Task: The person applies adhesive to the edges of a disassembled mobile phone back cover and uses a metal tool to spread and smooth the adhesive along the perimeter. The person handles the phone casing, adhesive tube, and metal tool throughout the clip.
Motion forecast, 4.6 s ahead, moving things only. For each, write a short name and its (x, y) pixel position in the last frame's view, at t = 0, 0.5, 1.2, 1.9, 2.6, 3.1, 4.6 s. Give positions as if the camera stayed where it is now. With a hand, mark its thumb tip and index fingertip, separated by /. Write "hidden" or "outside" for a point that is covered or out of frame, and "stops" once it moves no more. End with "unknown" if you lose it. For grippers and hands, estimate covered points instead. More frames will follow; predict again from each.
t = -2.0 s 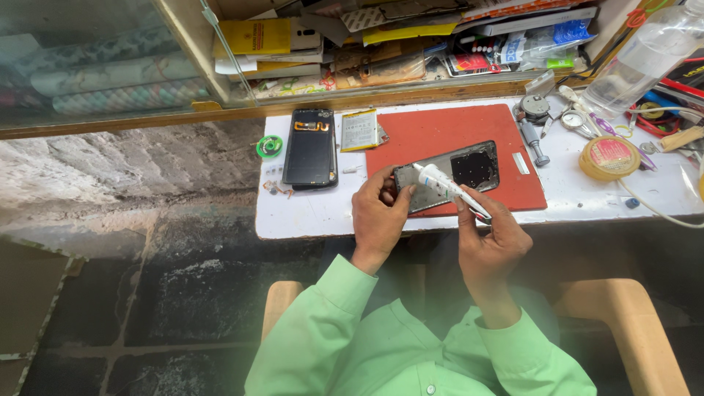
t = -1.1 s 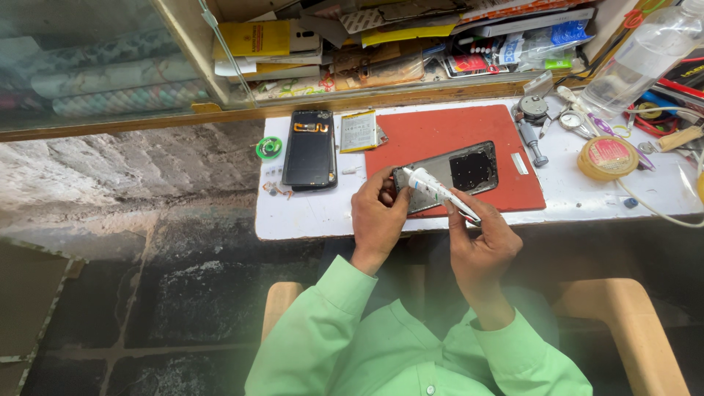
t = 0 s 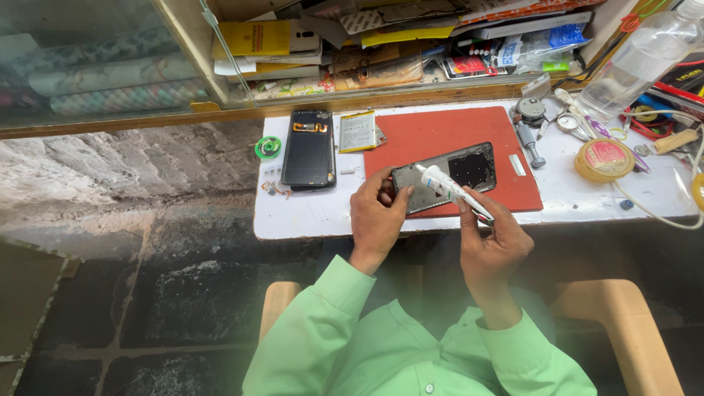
white adhesive tube: (452, 190) (452, 189) (499, 197) (459, 217) (462, 214) stops
left hand: (410, 189)/(394, 168) (409, 188)/(395, 169) (407, 186)/(399, 175) (408, 187)/(404, 183) stops
right hand: (463, 202)/(472, 189) (461, 201)/(471, 187) (511, 211)/(524, 199) (472, 228)/(484, 213) stops

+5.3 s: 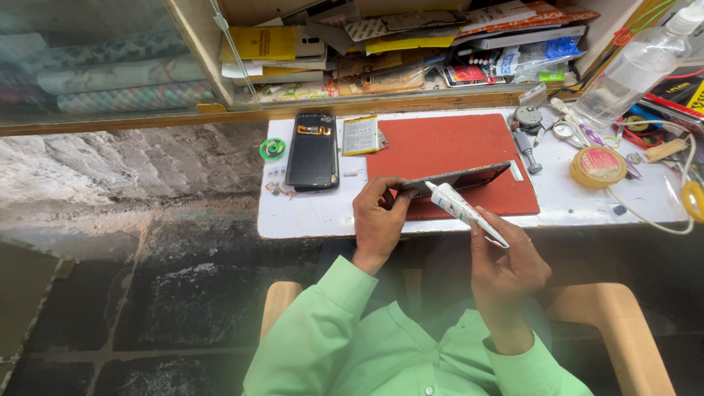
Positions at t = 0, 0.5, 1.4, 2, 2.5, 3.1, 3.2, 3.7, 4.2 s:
grey and black phone casing: (453, 180) (453, 180) (435, 178) stops
white adhesive tube: (464, 212) (468, 210) (539, 177) stops
left hand: (411, 191)/(406, 185) (412, 190)/(406, 185) (402, 183)/(388, 163) (401, 181)/(383, 158) (401, 181)/(382, 158) (398, 185)/(382, 155) (398, 185)/(381, 153) (398, 186)/(370, 147) (400, 187)/(369, 147)
right hand: (476, 224)/(487, 211) (480, 223)/(491, 208) (544, 190)/(570, 184) (528, 182)/(557, 168) (501, 181)/(510, 167) (404, 188)/(393, 167) (404, 186)/(394, 167) (409, 183)/(401, 164) (410, 179)/(401, 163)

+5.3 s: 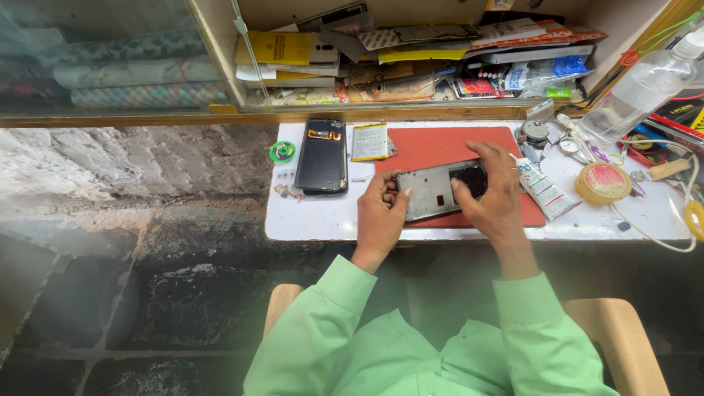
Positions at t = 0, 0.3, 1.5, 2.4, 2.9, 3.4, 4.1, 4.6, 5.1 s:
right hand: (457, 183)/(470, 146) (447, 215)/(468, 156) stops

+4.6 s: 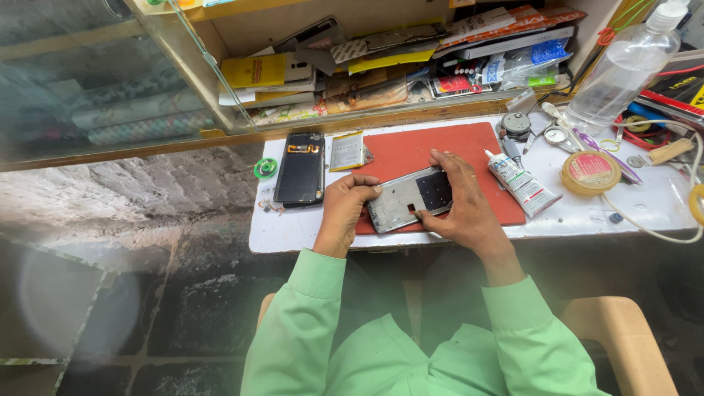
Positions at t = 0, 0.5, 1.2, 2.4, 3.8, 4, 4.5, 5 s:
grey and black phone casing: (410, 198) (411, 197) (411, 197) (418, 190) stops
left hand: (378, 189)/(377, 182) (373, 190)/(378, 183) (374, 190)/(378, 183) (381, 200)/(372, 181) (384, 197)/(375, 198) (383, 198)/(374, 196) (386, 200)/(373, 191) (386, 200)/(373, 189)

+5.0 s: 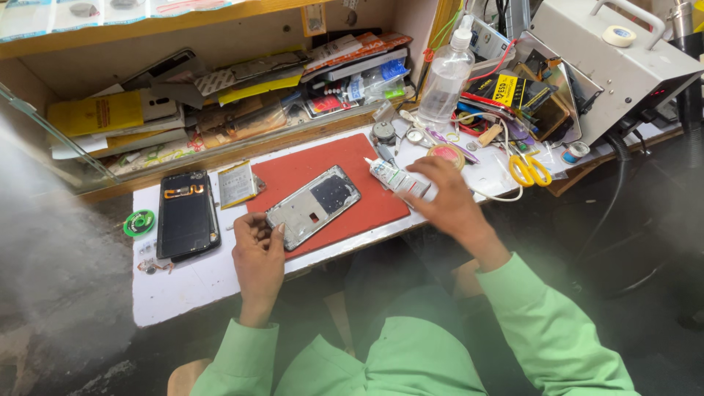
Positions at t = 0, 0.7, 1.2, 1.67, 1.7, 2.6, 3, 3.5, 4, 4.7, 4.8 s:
white adhesive tube: (398, 179) (419, 180) (427, 177) stops
small flat metal blade: hidden (381, 175) (381, 175) (381, 175) (381, 175) (381, 175) (381, 175) (386, 170) (389, 169) (277, 210) (276, 210)
left hand: (280, 225)/(264, 217) (283, 224)/(262, 213) (291, 221)/(272, 205) stops
right hand: (405, 191)/(413, 168) (390, 184)/(396, 176) (390, 175)/(399, 165) (394, 173)/(396, 166) (395, 173)/(397, 165) (384, 174)/(383, 159) (341, 199)/(330, 194) (381, 170)/(383, 163) (397, 173)/(396, 159) (286, 209)/(285, 201) (285, 209)/(284, 202)

